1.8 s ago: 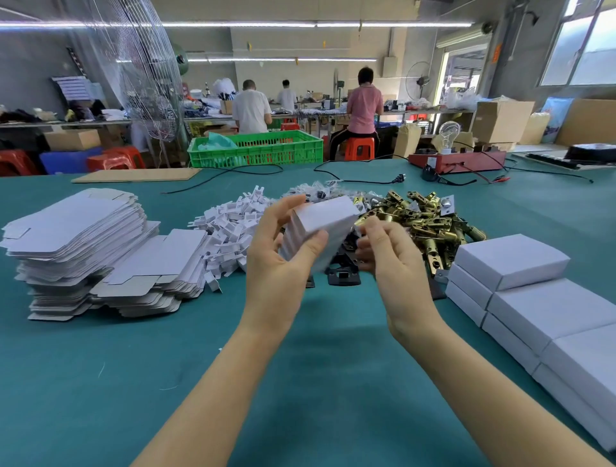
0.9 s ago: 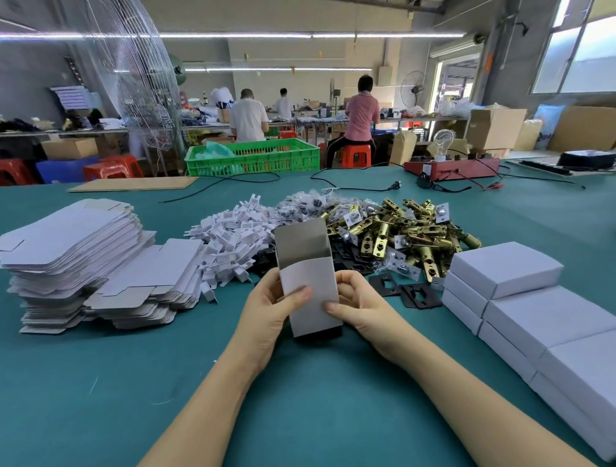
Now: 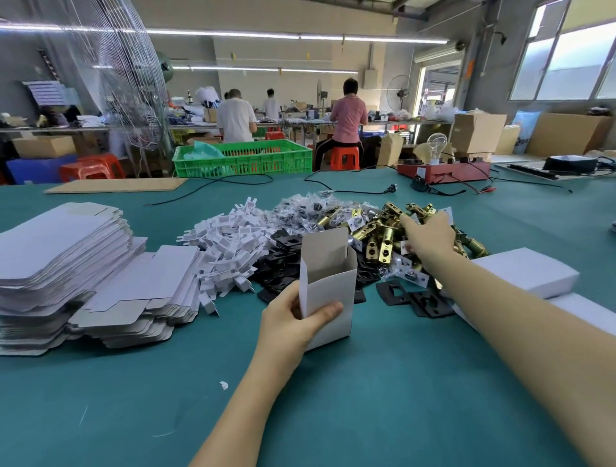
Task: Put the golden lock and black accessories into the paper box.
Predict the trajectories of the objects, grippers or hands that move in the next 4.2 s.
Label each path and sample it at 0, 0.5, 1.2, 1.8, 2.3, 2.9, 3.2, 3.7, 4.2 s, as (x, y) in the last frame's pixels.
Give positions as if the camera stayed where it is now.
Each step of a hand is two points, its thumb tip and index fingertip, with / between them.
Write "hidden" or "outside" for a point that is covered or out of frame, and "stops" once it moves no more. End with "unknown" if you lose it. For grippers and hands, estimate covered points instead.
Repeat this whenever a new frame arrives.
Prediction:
golden lock latch: hidden hidden hidden (397, 217) (348, 236) (347, 260) (347, 265) hidden hidden
right hand: (406, 214)/(424, 221) (416, 226)/(414, 240) (430, 213)/(426, 227) (417, 185)/(424, 217) (369, 196)/(367, 226) (338, 218)/(374, 242) (337, 238)/(373, 251) (325, 250)/(354, 262) (349, 253)/(353, 252)

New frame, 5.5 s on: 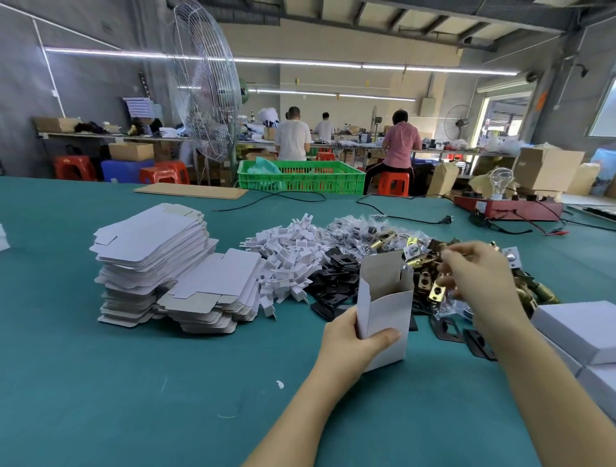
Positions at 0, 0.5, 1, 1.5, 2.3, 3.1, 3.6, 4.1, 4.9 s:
small white plastic piece: (268, 307) (268, 307) (301, 288) (353, 259) (397, 284) hidden hidden hidden hidden
right hand: (445, 253)/(442, 249) (285, 290)/(288, 295) unknown

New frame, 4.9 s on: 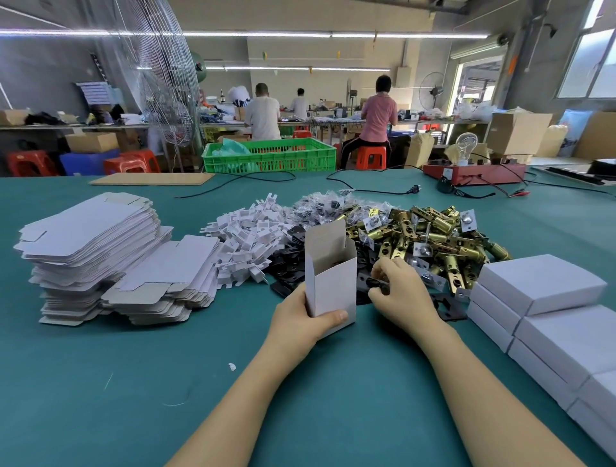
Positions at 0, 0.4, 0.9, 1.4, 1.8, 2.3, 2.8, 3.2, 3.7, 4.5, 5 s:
white paper box: (331, 281) (331, 281) (336, 283) (342, 293) (340, 297) (340, 287) stops
black strike plate: (379, 284) (391, 262) (409, 230) (344, 246) (330, 268) hidden hidden hidden hidden hidden hidden
left hand: (344, 312)/(333, 287) (343, 310)/(333, 284) (349, 317)/(340, 281) (353, 317)/(354, 295) (352, 314)/(350, 290) (352, 313)/(348, 291) (350, 310)/(342, 281) stops
right hand: (376, 288)/(373, 279) (375, 271)/(379, 274) (421, 230)/(414, 224) (348, 221)/(327, 222) (330, 248)/(314, 245) (384, 208)/(379, 213) (397, 206)/(394, 200) (372, 202)/(382, 201) (385, 216)/(375, 207) (384, 208)/(379, 209) (390, 189)/(390, 182)

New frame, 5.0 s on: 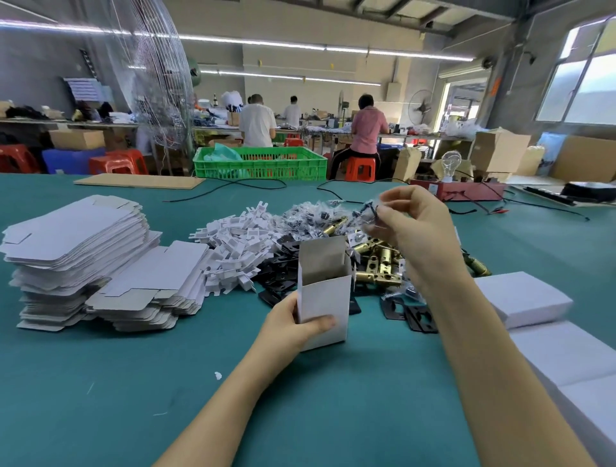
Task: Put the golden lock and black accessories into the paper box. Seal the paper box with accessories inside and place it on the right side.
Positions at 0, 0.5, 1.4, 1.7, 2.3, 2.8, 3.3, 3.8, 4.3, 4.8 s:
white paper box: (324, 296) (325, 302) (335, 299) (330, 303) (330, 305) (328, 306) (330, 315) stops
small clear bag of screws: (361, 220) (316, 266) hidden hidden hidden hidden hidden hidden hidden hidden
left hand: (336, 319)/(330, 294) (337, 320)/(330, 292) (325, 275)/(344, 276) (322, 279)/(336, 287) (320, 278)/(331, 291) (318, 279)/(325, 271) (313, 278)/(324, 270) (325, 278)/(325, 274) (319, 280)/(320, 268) (319, 279)/(328, 270)
right hand: (379, 206)/(379, 200) (328, 248)/(311, 244) (359, 257)/(331, 259) (355, 265)/(323, 269) (350, 274)/(325, 275) (350, 262)/(343, 251) (355, 272)/(349, 277) (345, 279)/(342, 270) (348, 273)/(343, 266) (348, 270)/(344, 268)

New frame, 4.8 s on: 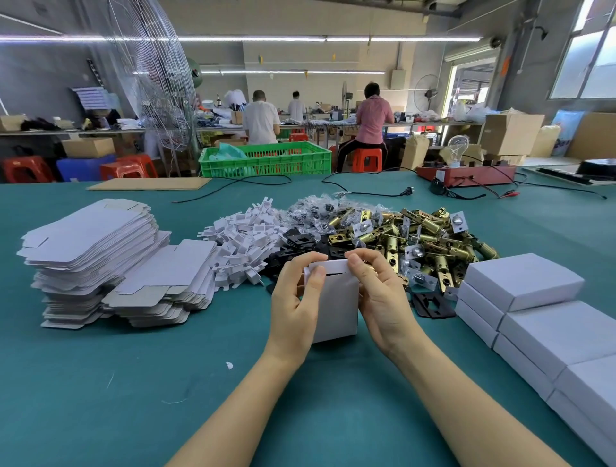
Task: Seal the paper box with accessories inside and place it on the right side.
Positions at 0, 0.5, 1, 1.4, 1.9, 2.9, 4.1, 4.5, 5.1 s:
white paper box: (334, 300) (332, 302) (330, 303) (330, 303) (338, 302) (327, 291) (609, 268) (585, 320) (571, 314)
left hand: (322, 268)/(330, 259) (323, 270)/(329, 265) (323, 271)/(328, 268) (322, 272)/(327, 277) (322, 273)/(334, 265) (324, 283)/(317, 274) (306, 284)/(318, 297) stops
right hand: (349, 258)/(346, 257) (353, 262)/(345, 256) (343, 272)/(336, 257) (343, 271)/(335, 265) (357, 271)/(349, 260) (339, 274)/(344, 248) outside (581, 303)/outside (511, 317)/(589, 294)

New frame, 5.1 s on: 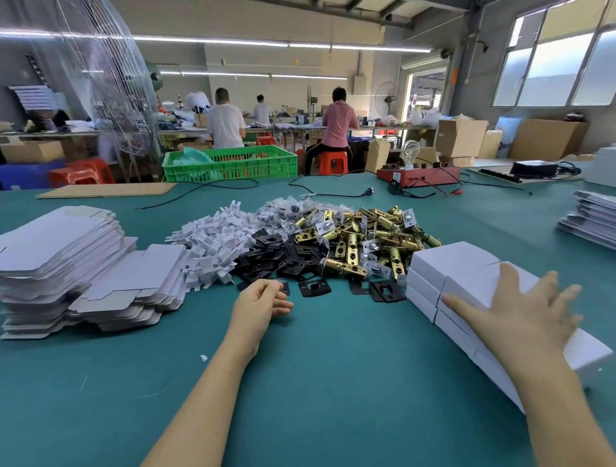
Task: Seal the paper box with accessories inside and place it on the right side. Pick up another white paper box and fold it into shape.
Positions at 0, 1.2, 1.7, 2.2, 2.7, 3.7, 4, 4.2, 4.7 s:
white paper box: (133, 273) (141, 273) (198, 227) (276, 285) (310, 266) (288, 262) (278, 271) (272, 274) (276, 271)
left hand: (273, 283)/(284, 289) (166, 275)/(139, 279) (172, 238)/(175, 254) (240, 278)/(250, 299) (326, 320)/(312, 272) (277, 294)/(285, 308) (279, 293)/(299, 272) (289, 294)/(294, 263) (292, 313)/(293, 288)
right hand: (444, 295)/(502, 272) (324, 296)/(307, 302) (317, 285)/(307, 289) (297, 285)/(301, 273) (337, 251)/(297, 253) (271, 271)/(300, 246) (269, 283)/(290, 273) (257, 295)/(281, 287) (251, 296)/(275, 296)

